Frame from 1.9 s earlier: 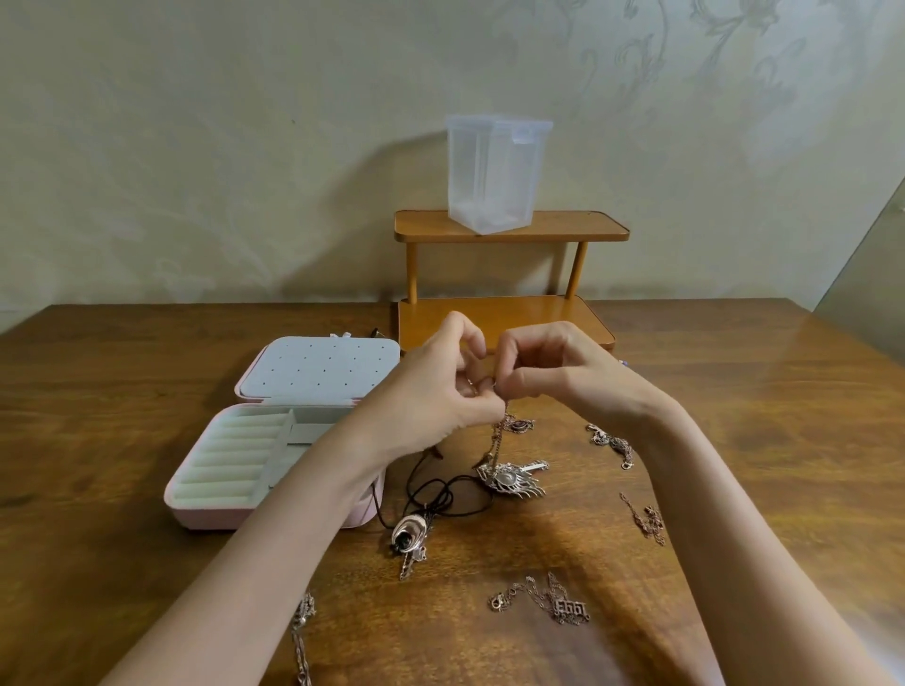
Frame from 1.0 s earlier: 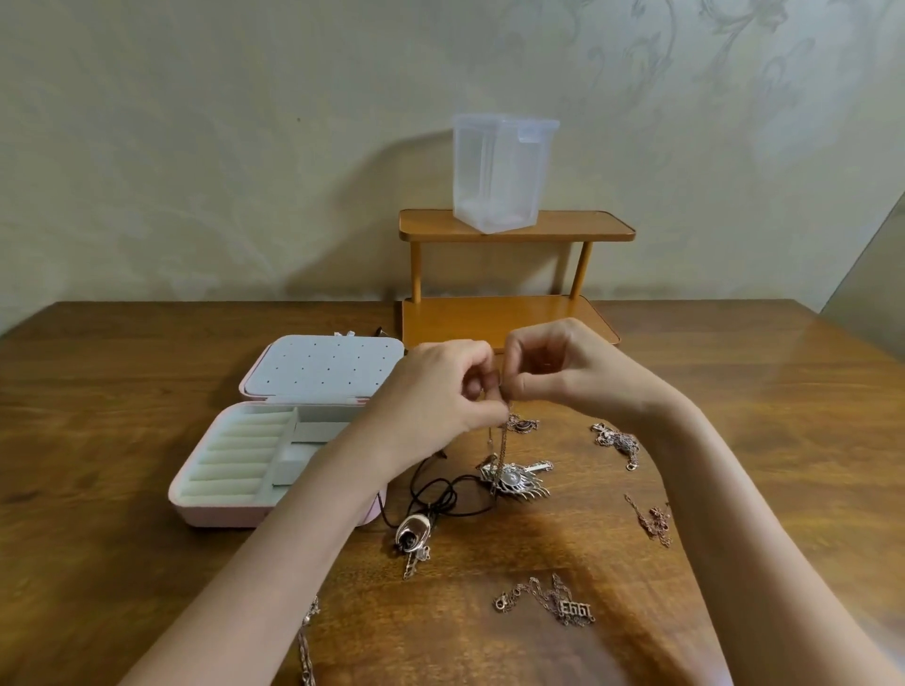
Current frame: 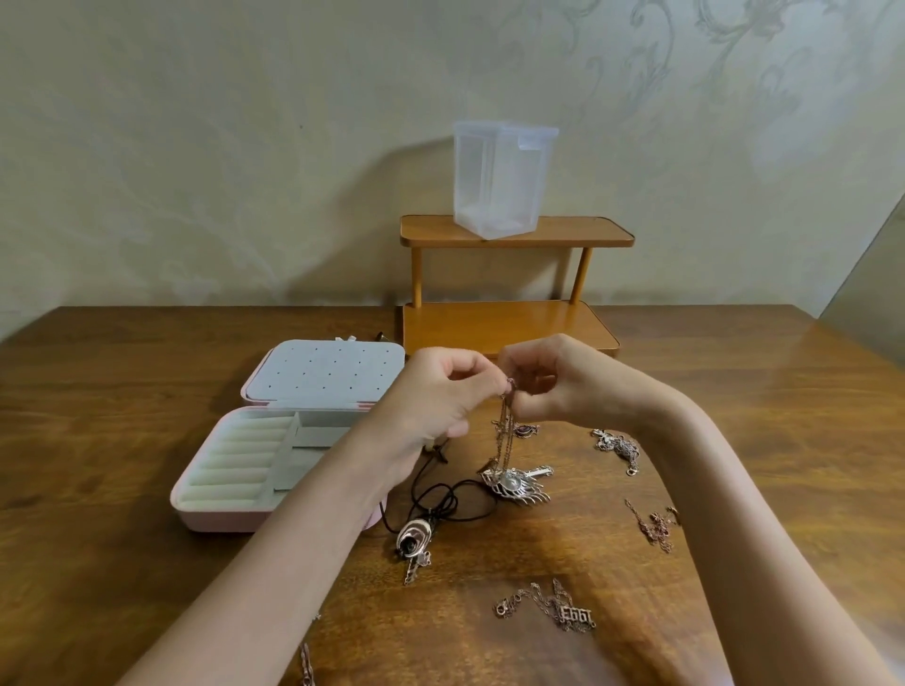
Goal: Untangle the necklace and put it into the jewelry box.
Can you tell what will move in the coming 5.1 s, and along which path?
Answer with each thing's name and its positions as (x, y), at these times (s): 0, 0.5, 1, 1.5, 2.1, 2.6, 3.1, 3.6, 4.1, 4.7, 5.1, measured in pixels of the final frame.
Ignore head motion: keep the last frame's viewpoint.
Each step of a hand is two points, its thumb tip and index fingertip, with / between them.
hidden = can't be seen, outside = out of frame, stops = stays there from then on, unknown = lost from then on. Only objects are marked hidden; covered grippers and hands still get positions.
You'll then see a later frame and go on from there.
silver necklace with feather pendant: (508, 464) (503, 454) (490, 425) (497, 389) (525, 448) (552, 413) (472, 355) (389, 352) (399, 353) (415, 356) (370, 336)
left hand: (507, 380)/(510, 394) (488, 396)/(487, 403) (478, 331)/(476, 331) (499, 276)/(503, 276) (496, 356)/(498, 401) (504, 321)/(506, 288) (457, 387)/(493, 389) (399, 285)/(446, 292) (443, 251)/(487, 269) (393, 334)/(413, 356) (325, 303)/(359, 314)
right hand: (503, 415)/(510, 408) (532, 351)/(530, 360) (550, 327)/(555, 333) (505, 329)/(514, 347) (562, 197)/(589, 258) (575, 123)/(577, 131) (599, 173)/(579, 187) (558, 312)/(555, 300) (544, 394)/(526, 402) (518, 180)/(492, 219) (655, 108)/(635, 144)

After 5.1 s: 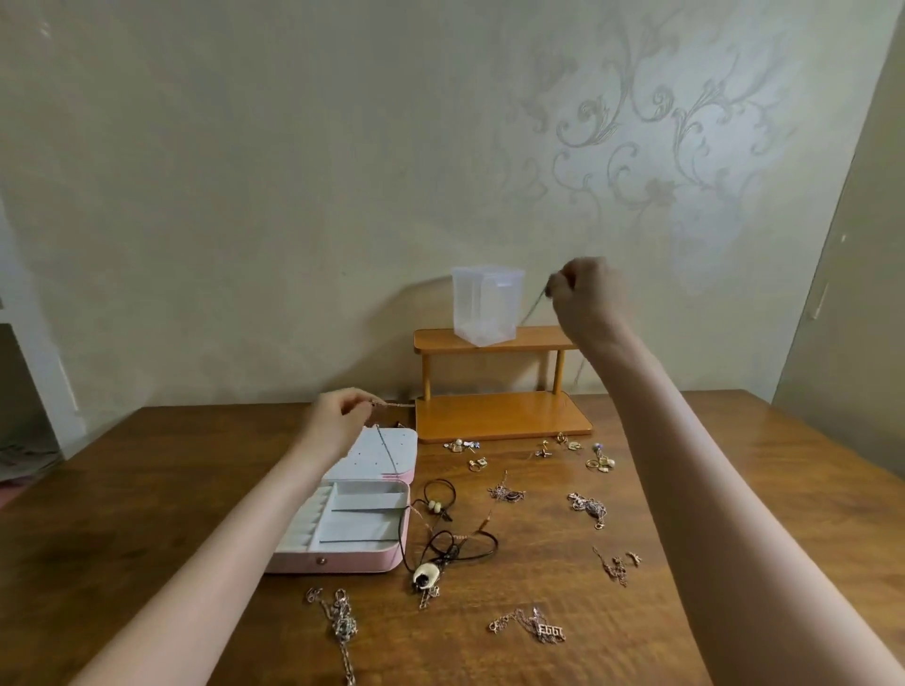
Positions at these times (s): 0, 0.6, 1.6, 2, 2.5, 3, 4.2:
silver necklace with feather pendant: (396, 417) (452, 429) (427, 357) (391, 363) (376, 427) (329, 416) (396, 365)
left hand: (367, 396)/(388, 404) (450, 320)/(457, 331) (425, 301)/(456, 315) (381, 371)/(389, 404) (375, 388)/(370, 412) (369, 376)/(369, 409) (359, 392)/(346, 428)
right hand: (562, 279)/(558, 295) (435, 382)/(414, 376) (402, 230)/(405, 253) (447, 263)/(443, 280) (348, 376)/(329, 401) (371, 339)/(373, 363) (383, 274)/(384, 299)

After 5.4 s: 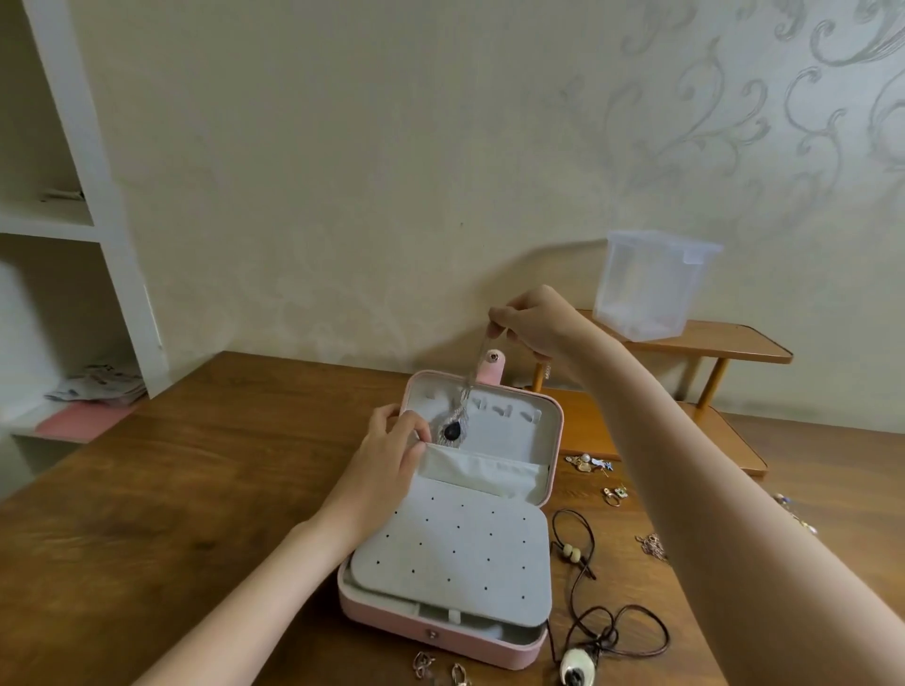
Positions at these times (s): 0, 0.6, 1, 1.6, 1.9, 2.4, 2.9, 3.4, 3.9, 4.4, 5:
silver necklace with feather pendant: (455, 421) (472, 445) (456, 410) (481, 395) (473, 441) (542, 441) (510, 433) (493, 455) (496, 472) (496, 482) (497, 471)
pink jewelry box: (455, 523) (496, 546) (498, 543) (501, 544) (506, 544) (508, 547) (517, 557) (526, 560) (531, 570) stops
left hand: (419, 433)/(429, 438) (458, 433)/(421, 417) (464, 429)/(435, 392) (463, 468)/(467, 462) (457, 482)/(446, 480) (462, 478)/(460, 478) (470, 487)/(467, 486) (507, 469)/(475, 438) (498, 437)/(456, 409) (490, 465)/(455, 385) (488, 459)/(474, 395)
right hand: (492, 311)/(487, 340) (427, 368)/(430, 405) (460, 304)/(455, 338) (487, 260)/(487, 298) (506, 318)/(508, 355) (545, 304)/(532, 338) (518, 291)/(506, 326) (472, 358)/(468, 394) (473, 394)/(467, 423) (486, 428)/(489, 451) (490, 459)/(510, 437)

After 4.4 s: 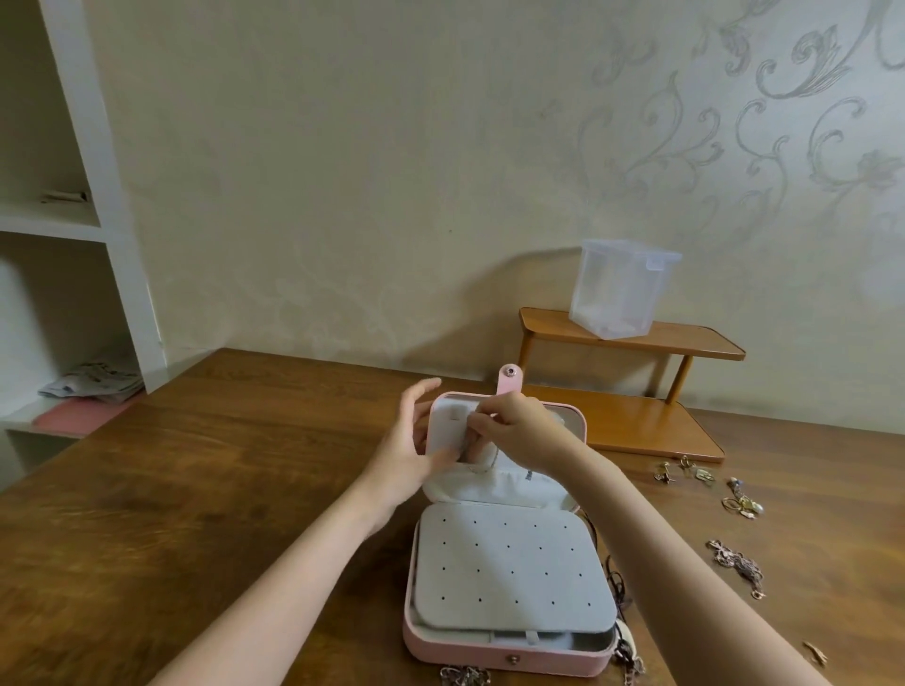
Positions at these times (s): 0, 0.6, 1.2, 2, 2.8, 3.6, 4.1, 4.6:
silver necklace with feather pendant: (478, 461) (475, 447) (448, 438) (447, 436) (449, 443) (454, 430) stops
left hand: (472, 444)/(442, 374) (470, 439)/(459, 383) (459, 403)/(459, 380) (454, 427)/(455, 380) (452, 438)/(457, 424) (455, 427)/(446, 423) (451, 412)/(435, 385) (467, 411)/(453, 381)
right hand: (470, 412)/(472, 434) (471, 436)/(489, 417) (442, 386)/(457, 395) (476, 419)/(480, 425) (452, 456)/(465, 449) (459, 406)/(472, 424) (458, 410)/(481, 429) (512, 461)/(519, 436)

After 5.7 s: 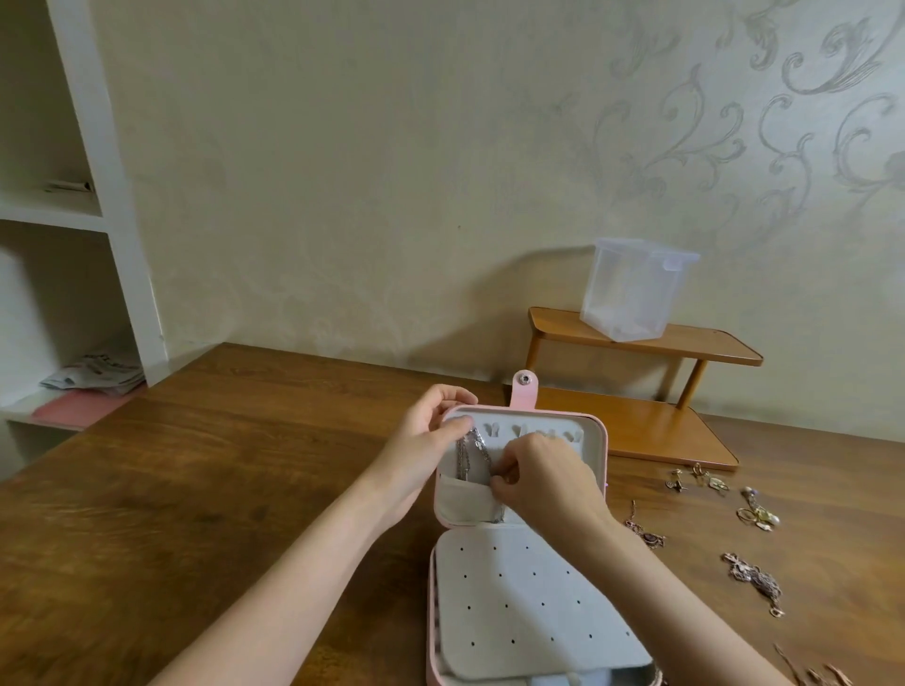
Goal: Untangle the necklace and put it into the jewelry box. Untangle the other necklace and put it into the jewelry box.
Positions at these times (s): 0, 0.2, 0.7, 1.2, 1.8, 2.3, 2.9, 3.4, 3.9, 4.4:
silver necklace with feather pendant: (474, 455) (478, 448) (470, 452) (450, 436) (444, 453) (444, 453) (444, 453) (444, 453) hidden hidden
pink jewelry box: (526, 560) (535, 563) (527, 559) (505, 537) (503, 538) (493, 553) (509, 566) stops
small silver chain necklace: hidden hidden hidden hidden hidden outside outside outside (590, 551) (591, 494)
left hand: (471, 415)/(480, 402) (471, 417)/(485, 401) (471, 415)/(482, 403) (451, 401)/(461, 388) (448, 396)/(463, 387) (430, 431)/(447, 433) (549, 475)/(576, 490) (495, 590)/(528, 609) (607, 558)/(605, 518) (593, 496)/(600, 475)
right hand: (496, 464)/(496, 468) (539, 468)/(533, 447) (491, 457)/(481, 461) (471, 464)/(458, 438) (477, 438)/(452, 422) (571, 439)/(547, 449) (599, 535)/(596, 539) outside (609, 551)/(607, 567) (634, 485)/(624, 503)

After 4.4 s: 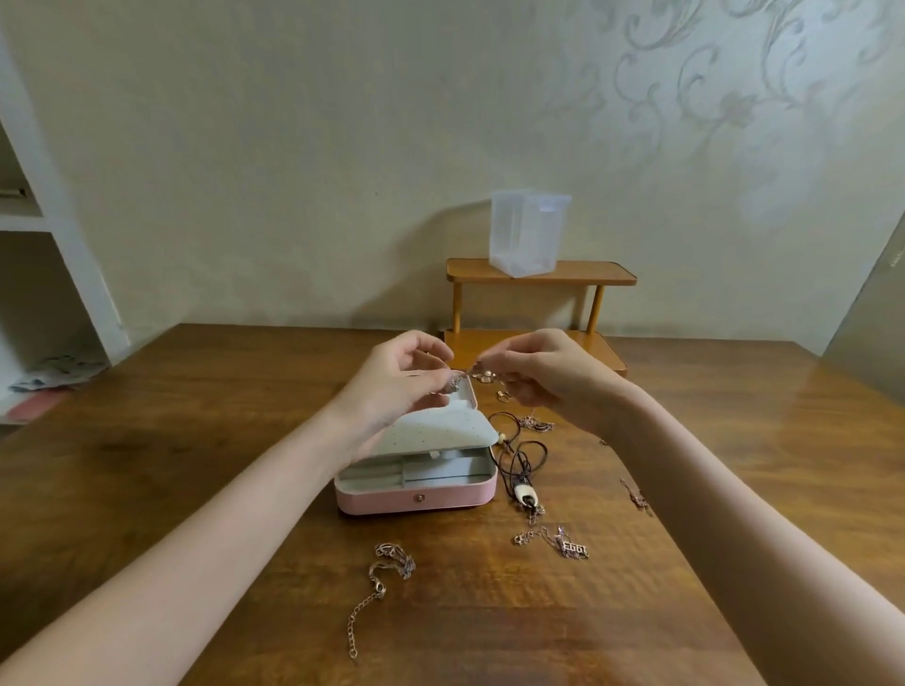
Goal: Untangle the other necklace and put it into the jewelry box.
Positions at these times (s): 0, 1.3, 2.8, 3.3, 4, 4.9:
small silver chain necklace: (461, 378) (489, 382) (481, 341) (469, 307) (456, 323) (456, 317)
left hand: (452, 373)/(455, 356) (470, 378)/(474, 368) (477, 346)/(472, 356) (456, 306)/(460, 303) (446, 312)/(451, 301) (451, 303)/(459, 307)
right hand: (480, 361)/(473, 374) (500, 349)/(498, 342) (474, 335)/(475, 337) (471, 298)/(470, 300) (452, 311)/(450, 306) (453, 302)/(448, 304)

